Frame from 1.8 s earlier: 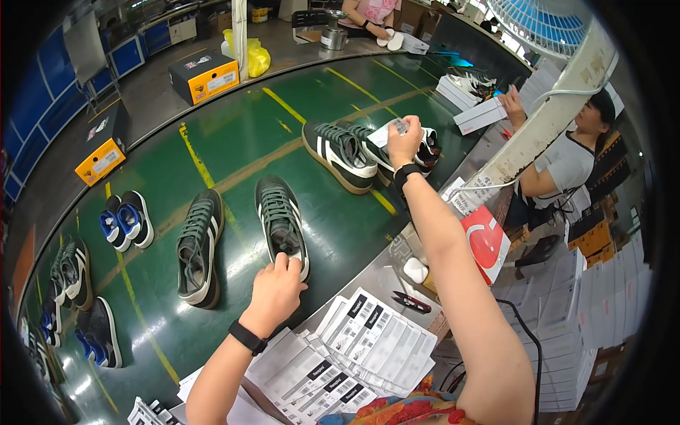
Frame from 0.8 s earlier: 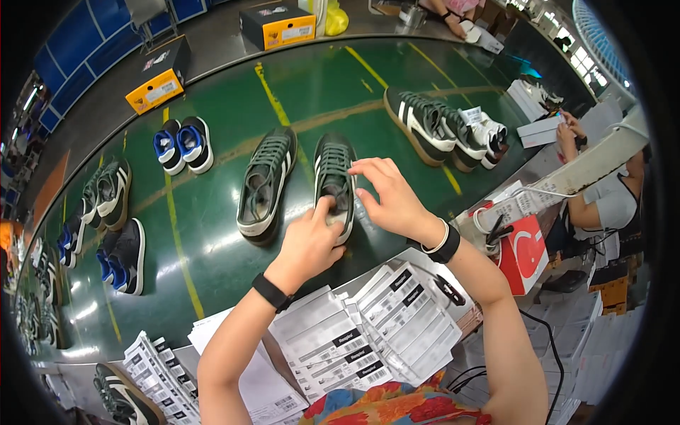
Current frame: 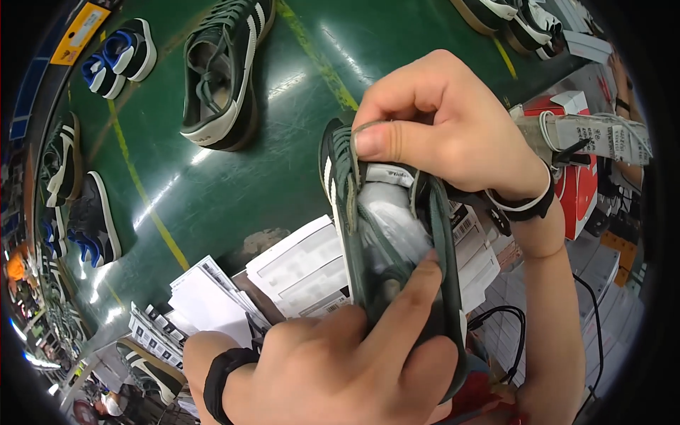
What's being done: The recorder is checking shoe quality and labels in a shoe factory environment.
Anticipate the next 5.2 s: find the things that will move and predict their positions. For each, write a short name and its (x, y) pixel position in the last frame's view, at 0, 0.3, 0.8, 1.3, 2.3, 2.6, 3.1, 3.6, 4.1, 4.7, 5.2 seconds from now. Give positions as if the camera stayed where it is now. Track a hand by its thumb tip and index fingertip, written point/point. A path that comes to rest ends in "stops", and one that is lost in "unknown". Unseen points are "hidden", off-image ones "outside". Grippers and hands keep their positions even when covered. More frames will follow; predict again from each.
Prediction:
green sneaker with white stripes: (393, 244) (415, 93) outside stops
green sneaker with white stripes: (223, 72) (222, 61) (296, 263) (210, 9) stops
mostly empty white label sheet: (210, 306) (210, 306) (210, 306) (210, 306) outside outside outside hidden hidden (161, 362) hidden
small white barcode label: hidden hidden hidden (268, 378) (360, 396) (422, 417) outside outside outside (512, 17) outside
left hand: (428, 359)/(413, 348) (232, 151)/(207, 114) (343, 387)/(294, 388) (220, 370)/(204, 359) (244, 377)/(252, 360) (283, 401)/(292, 375) (308, 414)/(304, 376) outside/(330, 409) (273, 424)/(283, 402) (230, 363)/(202, 347) (144, 260)/(102, 244)
right hand: (372, 151)/(379, 153) outside (262, 214)/(254, 202) (318, 213)/(324, 203) (333, 406)/(340, 404) (376, 407)/(383, 410) (387, 407)/(397, 413) (396, 410)/outside (501, 403)/(493, 391) (519, 13)/(509, 17) outside

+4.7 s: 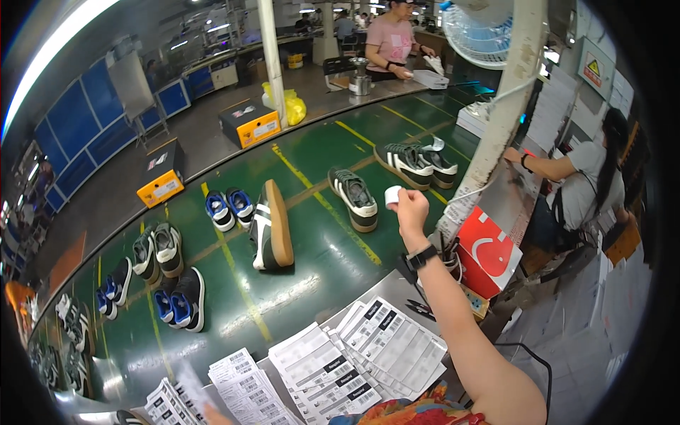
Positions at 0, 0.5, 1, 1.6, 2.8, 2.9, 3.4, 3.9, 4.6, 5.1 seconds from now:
green sneaker with white stripes: (271, 225) (271, 225) (278, 220) (381, 182) stops
small white barcode label: (393, 195) (367, 183) (380, 173) stops
black child's shoe with blue lining: (219, 210) (219, 210) (219, 210) (228, 195) (321, 383) (318, 378) (313, 364) (322, 373) (269, 304) (307, 245)
black child's shoe with blue lining: (241, 206) (241, 206) (241, 206) (253, 206) (354, 374) (352, 368) (349, 352) (357, 360) (374, 275) (339, 220)
left hand: outside/(222, 412) (196, 346)/(173, 322) (200, 304)/(186, 276) (267, 229)/(253, 219) (323, 376)/(314, 370) (309, 362)/(304, 362) (316, 388)/(313, 375) (323, 381)/(321, 356) (304, 325)/(278, 274) (334, 287)/(335, 281)
right hand: (399, 188)/(397, 194) (356, 186)/(368, 184) (289, 258)/(275, 242) (356, 255)/(357, 230) (355, 363)/(351, 356) (339, 348)/(339, 345) (358, 374)/(352, 369) (374, 366)/(357, 332) (361, 292)/(347, 245) (342, 240)/(348, 219)

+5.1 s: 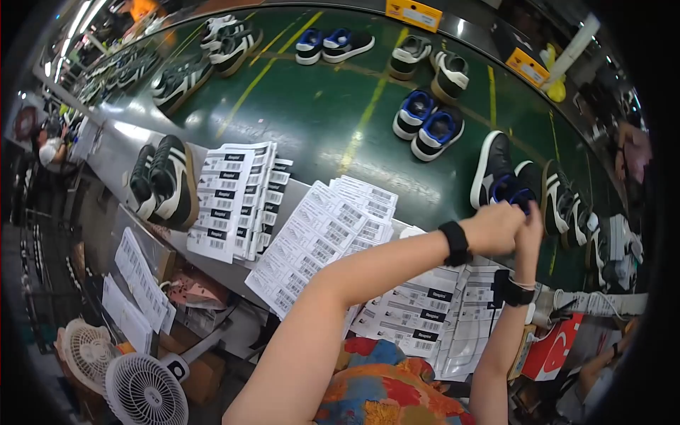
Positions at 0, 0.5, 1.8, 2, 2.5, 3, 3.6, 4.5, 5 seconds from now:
black child's shoe with blue lining: (525, 186) (527, 206) stops
long Respira barcode label: (210, 242) (210, 242) (208, 258) (206, 283) (377, 264) (538, 223) (544, 200) (560, 214) (560, 214)
green sneaker with white stripes: (408, 56) (408, 56) (408, 56) (408, 56) (408, 56) (408, 56) (434, 54) (377, 63) (363, 70)
green sneaker with white stripes: (449, 75) (449, 75) (449, 75) (449, 75) (449, 75) (449, 75) (460, 82) (392, 86) (388, 94)
black child's shoe with blue lining: (413, 114) (413, 114) (413, 114) (413, 114) (413, 114) (413, 114) (413, 114) (445, 121) (449, 128)
black child's shoe with blue lining: (438, 133) (438, 133) (438, 133) (438, 133) (438, 133) (438, 133) (438, 133) (468, 147) (470, 151)
left hand: (501, 232)/(504, 227) (184, 241)/(179, 234) (184, 280)/(180, 275) (167, 296)/(162, 291) (293, 255)/(291, 190) (431, 88)/(445, 51) (473, 107)/(462, 87) (391, 88)/(385, 71) (311, 330)/(357, 291)
right hand: (519, 203)/(534, 195) (280, 222)/(274, 190) (228, 228)/(222, 205) (226, 226)/(224, 203) (403, 275)/(408, 265) (561, 223)/(554, 233) (541, 200)/(569, 194) (424, 144)/(442, 138) (435, 134)/(453, 133)

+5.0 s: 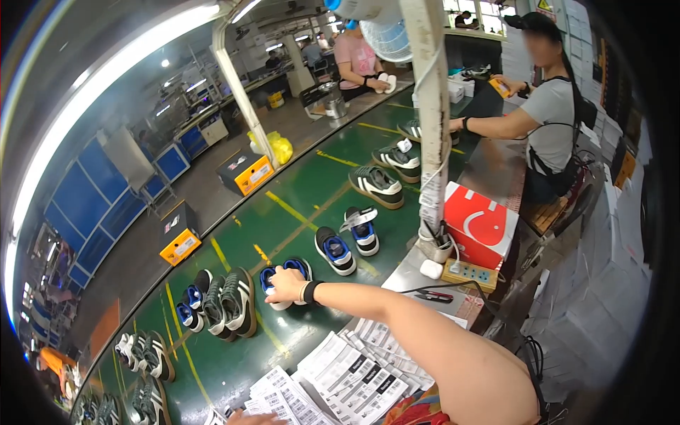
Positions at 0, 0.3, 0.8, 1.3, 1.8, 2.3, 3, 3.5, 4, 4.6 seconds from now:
black child's shoe with blue lining: (273, 287) (315, 344) (349, 379) (344, 377) (333, 379) stops
black child's shoe with blue lining: (297, 276) (352, 328) (379, 360) (370, 359) (366, 359) (372, 368) (374, 366) (365, 366) (369, 374) (364, 356)
left hand: outside/(283, 421) (327, 409)/(297, 382) (365, 399)/(344, 382) (345, 374)/(337, 367) (326, 353)/(324, 355) (362, 370)/(343, 350) (354, 346)/(352, 346) (351, 361)/(350, 357) (355, 369)/(353, 360) (356, 409)/(333, 376)
right hand: (269, 303)/(277, 286) (338, 381)/(348, 359) (392, 380)/(380, 365) (370, 354)/(361, 347) (337, 339)/(341, 342) (347, 348)/(352, 354) (369, 343)/(363, 337) (372, 350)/(363, 347) (379, 356)/(368, 352) (389, 366)/(361, 349)

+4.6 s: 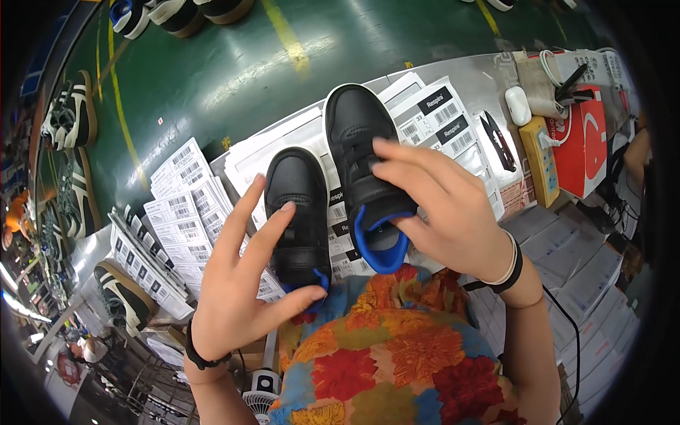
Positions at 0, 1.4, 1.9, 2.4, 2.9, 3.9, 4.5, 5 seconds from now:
green sneaker with white stripes: (150, 24) (150, 24) (150, 24) (150, 24) (150, 24) (150, 24) (150, 24) (336, 144)
green sneaker with white stripes: (191, 9) (191, 9) (191, 9) (191, 9) (191, 9) outside (382, 33) outside
black child's shoe with blue lining: (297, 218) (297, 218) (297, 218) (315, 206) (161, 350) hidden hidden hidden
black child's shoe with blue lining: (367, 175) (393, 348) (375, 320) (378, 220) (170, 329) hidden hidden hidden
left hand: (314, 286)/(291, 206) (376, 291)/(369, 289) (373, 299)/(361, 292) (387, 284)/(347, 286) (196, 383)/(178, 378) (309, 73)/(300, 49) (322, 98)/(289, 5) (331, 233)/(330, 198)
right hand: (399, 218)/(376, 167) (410, 307)/(397, 284) (399, 296)/(394, 271) (417, 243)/(406, 228) (452, 152)/(437, 112) outside outside (279, 51)/(276, 33)

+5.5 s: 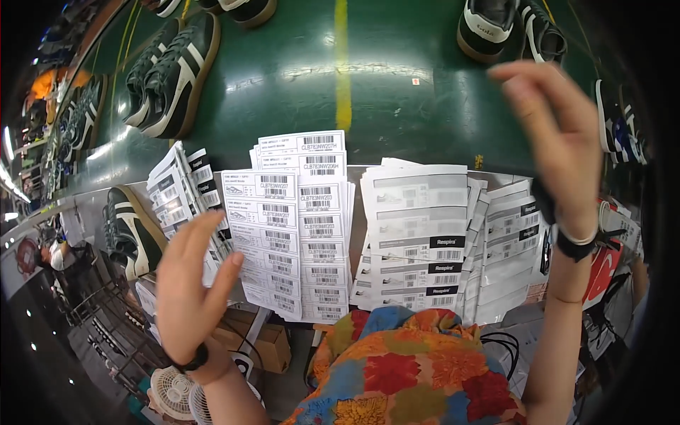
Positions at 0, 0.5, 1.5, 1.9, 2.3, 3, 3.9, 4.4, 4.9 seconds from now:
stack of barcode label sheets: (266, 239) (286, 232) (312, 293) (309, 307) (299, 318) (294, 302) (238, 287) (238, 287) hidden
mostly empty white label sheet: hidden hidden hidden (314, 218) (323, 234) (335, 155) (338, 145) (343, 198) (318, 199)
small white barcode label: hidden hidden hidden hidden hidden (311, 198) (368, 275) (563, 232) (609, 105)
left hand: (243, 258)/(225, 209) (307, 260)/(268, 219) (276, 276)/(273, 281) (254, 293)/(256, 293) (268, 308)/(267, 306) (260, 275)/(270, 281) (358, 320)/(357, 270) (329, 250)/(312, 220) (246, 121)/(226, 96)
right hand: (523, 85)/(511, 72) (361, 216)/(357, 195) (371, 221)/(368, 201) (355, 289)/(364, 261) (366, 227)/(381, 208) (410, 111)/(420, 89) (452, 259)/(497, 219) (592, 232)/(598, 228) (609, 98)/(612, 110)

